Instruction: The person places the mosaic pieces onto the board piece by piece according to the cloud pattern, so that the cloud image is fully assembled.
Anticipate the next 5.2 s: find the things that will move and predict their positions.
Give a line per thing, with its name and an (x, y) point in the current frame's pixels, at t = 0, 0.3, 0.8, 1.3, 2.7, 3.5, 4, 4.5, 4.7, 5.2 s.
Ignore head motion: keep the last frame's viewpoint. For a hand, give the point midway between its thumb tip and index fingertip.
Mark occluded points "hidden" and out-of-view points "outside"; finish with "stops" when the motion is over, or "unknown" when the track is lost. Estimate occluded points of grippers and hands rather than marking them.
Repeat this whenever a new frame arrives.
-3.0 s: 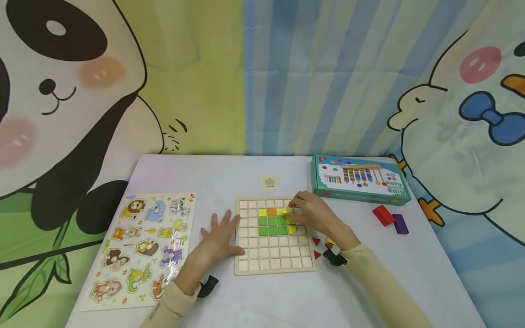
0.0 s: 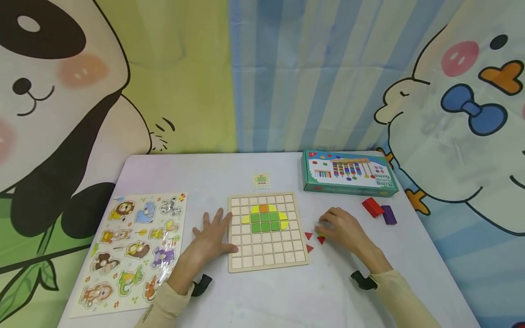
yellow quarter-circle mosaic tile: hidden (322, 231) (319, 228) (321, 231) (311, 218) (270, 214) (251, 222) (245, 226) stops
right hand: (316, 228) (321, 234) (316, 231) (320, 234) (306, 220) (267, 214) (248, 223) (243, 228) stops

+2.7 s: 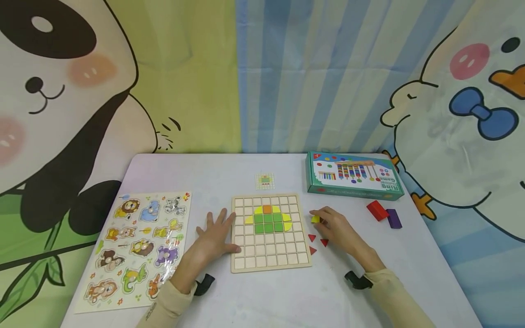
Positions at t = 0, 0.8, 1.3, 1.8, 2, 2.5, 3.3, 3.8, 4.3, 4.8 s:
yellow quarter-circle mosaic tile: (315, 220) (273, 216) (254, 223) (248, 226) stops
right hand: (309, 222) (271, 215) (251, 223) (246, 228) (246, 229) (246, 230) (246, 231) (265, 219) (305, 223) (309, 240)

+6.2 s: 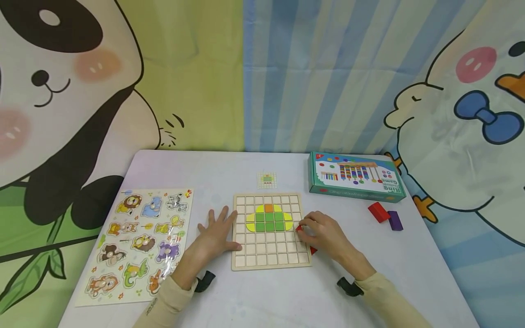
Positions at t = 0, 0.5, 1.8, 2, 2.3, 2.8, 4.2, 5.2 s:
red triangle mosaic tile: (299, 229) (262, 235) stops
red triangle mosaic tile: (325, 242) (325, 242) hidden hidden hidden (325, 241) (277, 232) (272, 239)
right hand: (297, 232) (260, 236) (285, 233) (302, 232) (319, 237) (326, 245) (276, 234) (268, 242)

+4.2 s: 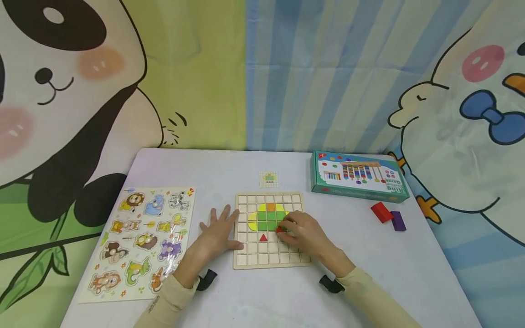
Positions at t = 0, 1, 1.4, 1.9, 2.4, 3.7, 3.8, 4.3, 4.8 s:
right hand: (278, 233) (269, 242) (271, 241) (292, 237) (317, 244) (312, 250) (312, 251) (314, 257) (314, 258)

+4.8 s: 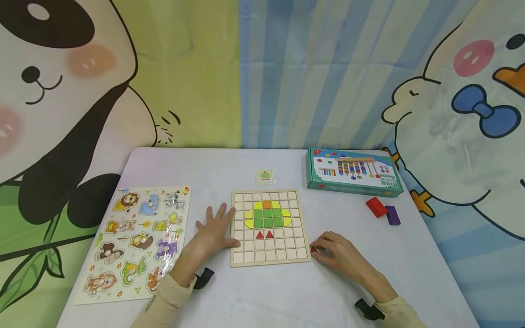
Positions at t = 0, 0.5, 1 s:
red triangle mosaic tile: (313, 250) (316, 241) (291, 226)
right hand: (310, 254) (313, 245) (290, 232)

